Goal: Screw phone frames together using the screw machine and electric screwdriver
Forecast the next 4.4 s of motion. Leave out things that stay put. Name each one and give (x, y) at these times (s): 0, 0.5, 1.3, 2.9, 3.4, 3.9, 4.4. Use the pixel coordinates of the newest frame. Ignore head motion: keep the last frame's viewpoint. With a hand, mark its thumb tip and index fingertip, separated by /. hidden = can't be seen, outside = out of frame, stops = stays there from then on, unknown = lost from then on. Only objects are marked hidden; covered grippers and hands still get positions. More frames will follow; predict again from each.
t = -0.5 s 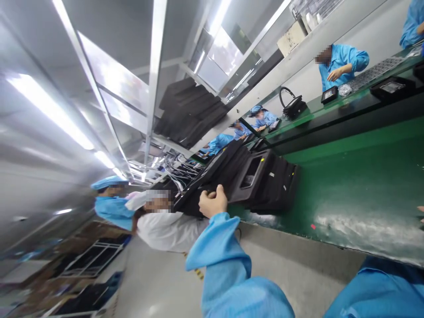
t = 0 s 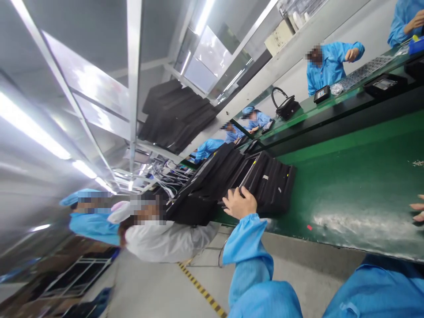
left hand: (247, 186)/(242, 187) (266, 184)/(255, 180) outside unknown

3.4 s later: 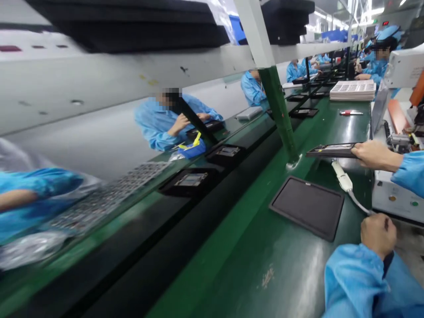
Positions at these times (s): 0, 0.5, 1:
black tray holding a phone frame: (335, 151) (317, 201) (316, 198)
left hand: (390, 222)/(393, 224) (400, 287)/(400, 285) (366, 270)/(363, 261)
right hand: (360, 157)/(358, 155) (312, 220)/(319, 206) (323, 191)/(320, 188)

